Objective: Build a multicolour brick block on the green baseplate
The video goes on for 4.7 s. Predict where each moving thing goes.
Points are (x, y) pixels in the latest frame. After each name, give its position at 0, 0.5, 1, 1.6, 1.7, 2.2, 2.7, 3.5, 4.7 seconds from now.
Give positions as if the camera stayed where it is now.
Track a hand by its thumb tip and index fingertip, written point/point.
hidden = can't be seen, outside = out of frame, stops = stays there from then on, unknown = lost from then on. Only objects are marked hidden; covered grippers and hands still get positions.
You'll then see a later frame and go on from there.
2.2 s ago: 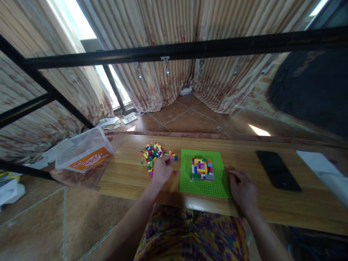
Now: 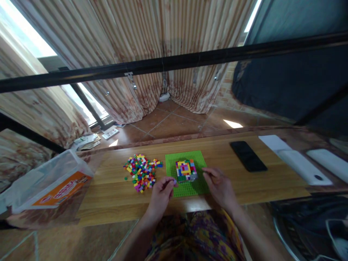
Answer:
small light purple brick: (175, 182) (187, 184) (195, 166) (190, 164) (191, 164) (192, 161) hidden hidden hidden
small blue brick: (160, 166) (160, 166) (160, 166) (160, 166) (160, 166) (160, 166) (160, 166) hidden (191, 167)
left hand: (175, 180)/(175, 181) (187, 182)/(189, 182) (147, 183)/(148, 181) (125, 185)/(126, 182) stops
right hand: (204, 175)/(201, 171) (189, 188)/(185, 183) (197, 167)/(195, 166) (191, 165)/(189, 162) (191, 165)/(190, 162) (191, 159)/(191, 157) (189, 160)/(189, 161) (160, 169)/(160, 168) (190, 168)/(192, 167)

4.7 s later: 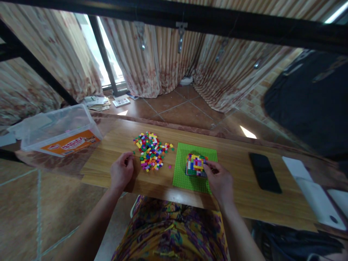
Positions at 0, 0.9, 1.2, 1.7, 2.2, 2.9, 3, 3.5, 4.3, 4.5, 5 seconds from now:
small magenta brick: (170, 166) (170, 166) (170, 166) (170, 166) (184, 169) (206, 173) (206, 172) (204, 171) (204, 171) (204, 171) hidden
right hand: (204, 164)/(204, 163) (207, 162)/(207, 160) (206, 163)/(206, 159) (192, 173)/(189, 169) (169, 167)/(167, 169) (208, 176)/(204, 173) (209, 173)/(206, 171) (205, 171)/(204, 170) (205, 171)/(207, 170) (205, 171)/(206, 171) (210, 172)/(210, 172)

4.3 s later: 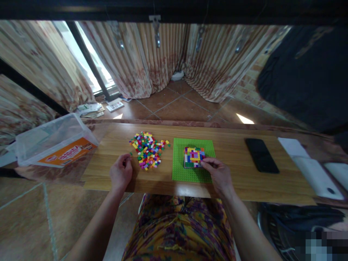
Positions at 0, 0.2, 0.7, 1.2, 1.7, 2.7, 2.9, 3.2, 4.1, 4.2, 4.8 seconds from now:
small orange brick: hidden hidden hidden (154, 167) (154, 166) (186, 165) (194, 165) (198, 162) (199, 162) (199, 163) hidden
right hand: (201, 162)/(204, 161) (201, 162)/(203, 162) (206, 162)/(207, 162) (162, 175)/(158, 174) (156, 168)/(154, 170) (171, 171)/(167, 172) (195, 166)/(193, 165) (199, 163)/(198, 162) (200, 161)/(201, 159) (200, 161)/(201, 159) (198, 161)/(197, 158)

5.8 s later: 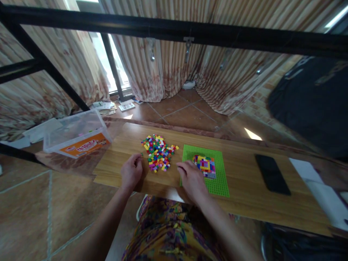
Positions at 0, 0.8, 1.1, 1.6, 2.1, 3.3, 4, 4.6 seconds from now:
left hand: (140, 159)/(142, 157) (140, 159)/(142, 157) (140, 159)/(142, 157) (140, 159)/(142, 156) (149, 162)/(151, 160) (171, 159)/(174, 160) (175, 160)/(176, 159) (174, 162)/(176, 160)
right hand: (180, 167)/(175, 167) (208, 171)/(207, 170) (209, 171)/(207, 170) (208, 170)/(207, 169) (227, 174)/(224, 172) (227, 178)/(223, 176) stops

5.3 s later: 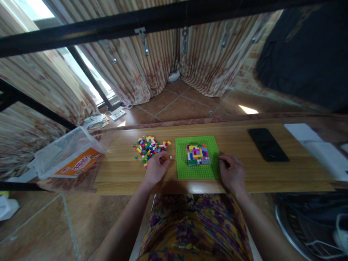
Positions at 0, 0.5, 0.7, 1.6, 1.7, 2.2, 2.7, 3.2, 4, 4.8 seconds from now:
small white brick: (171, 157) (174, 156) (175, 155) (181, 154) (182, 154) (198, 157) (199, 157) (199, 157) (196, 157) hidden
left hand: (169, 161)/(169, 155) (170, 157)/(172, 159) (172, 157)/(174, 157) (182, 153)/(184, 153) (183, 155)/(185, 155) (196, 158)/(201, 160) (198, 157)/(203, 159) (198, 157)/(202, 159) (196, 160)/(199, 158) (196, 164)/(201, 160)

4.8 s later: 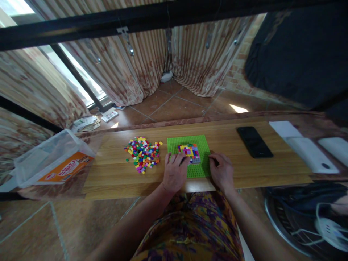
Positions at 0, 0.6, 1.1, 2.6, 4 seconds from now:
left hand: (187, 164)/(192, 160) (159, 166)/(161, 161) (160, 161)/(161, 161) (185, 157)/(182, 153) (150, 169)/(154, 165)

